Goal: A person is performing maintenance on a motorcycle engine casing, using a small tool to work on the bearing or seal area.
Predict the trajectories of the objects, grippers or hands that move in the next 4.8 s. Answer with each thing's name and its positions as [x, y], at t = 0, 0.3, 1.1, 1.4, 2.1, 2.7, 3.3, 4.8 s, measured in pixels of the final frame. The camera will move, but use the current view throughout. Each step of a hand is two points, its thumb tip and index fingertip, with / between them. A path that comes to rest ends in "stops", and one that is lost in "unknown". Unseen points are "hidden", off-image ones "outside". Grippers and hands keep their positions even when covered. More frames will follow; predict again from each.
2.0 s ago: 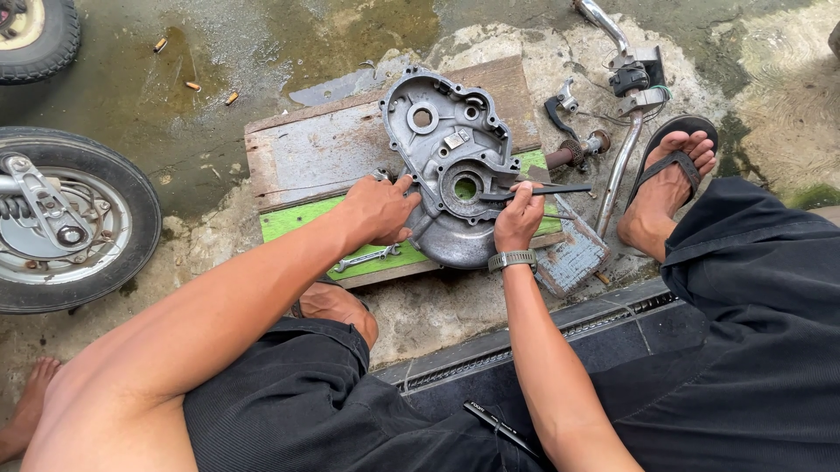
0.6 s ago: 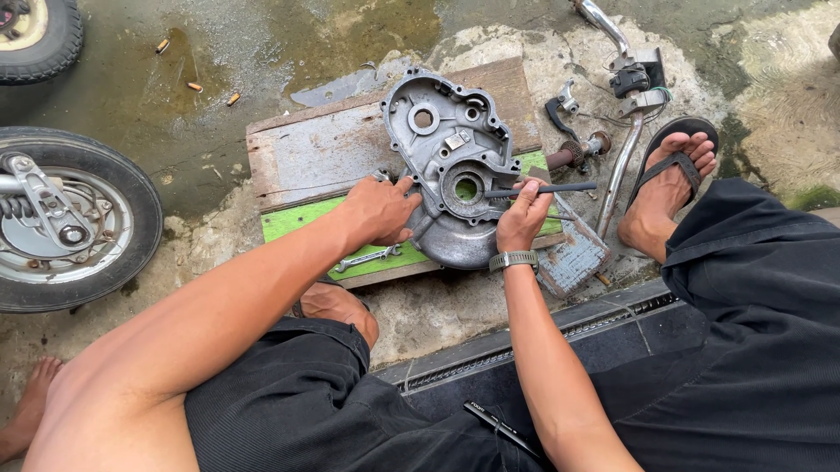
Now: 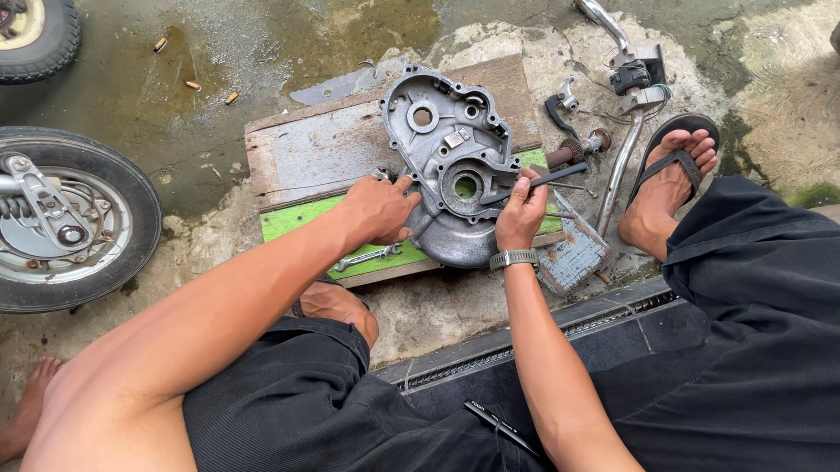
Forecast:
dark flat metal scraper blade: [534, 182] [533, 183] [520, 184] [521, 184] [519, 186] [517, 186] [511, 184] [496, 173]
right hand: [526, 180]/[523, 171] [522, 180]/[531, 166] [509, 180]/[511, 179] [509, 182]/[509, 181] [506, 184]/[508, 187] [505, 184]/[505, 181] [498, 179]/[497, 185] [486, 168]/[479, 175]

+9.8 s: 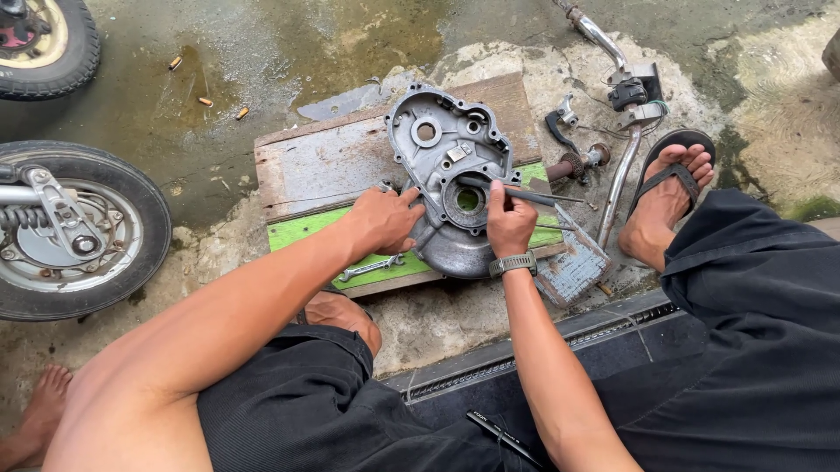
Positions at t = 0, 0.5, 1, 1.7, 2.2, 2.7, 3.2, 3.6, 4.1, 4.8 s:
right hand: [495, 187]/[488, 203] [503, 188]/[494, 198] [499, 188]/[490, 197] [498, 186]/[490, 197] [508, 185]/[499, 193] [508, 186]/[498, 195] [501, 187]/[493, 198] [515, 187]/[505, 195] stops

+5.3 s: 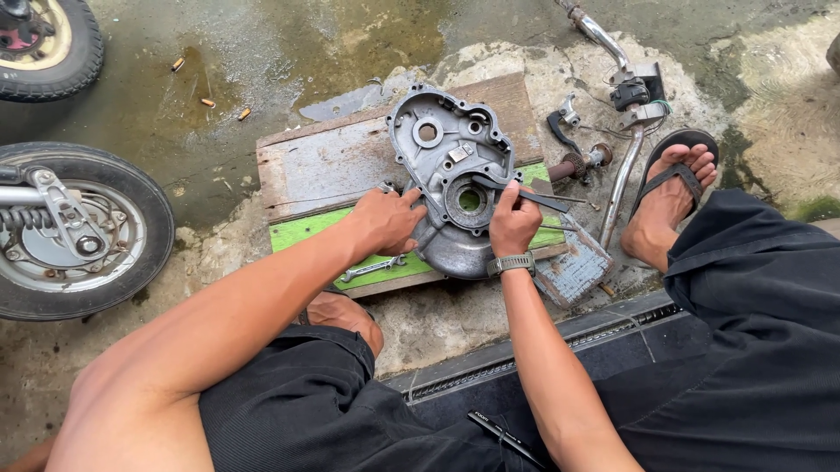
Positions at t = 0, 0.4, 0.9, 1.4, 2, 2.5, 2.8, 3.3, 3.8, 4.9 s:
dark flat metal scraper blade: [520, 194] [510, 194] [521, 193] [518, 193] [521, 193] [507, 192] stops
right hand: [515, 186]/[507, 193] [504, 185]/[496, 196] [517, 185]/[508, 194] [514, 185]/[505, 194] [514, 186]/[504, 195] [498, 183]/[493, 195] [500, 185]/[494, 195] [494, 185]/[487, 199] [491, 181]/[484, 203] [495, 181]/[483, 183]

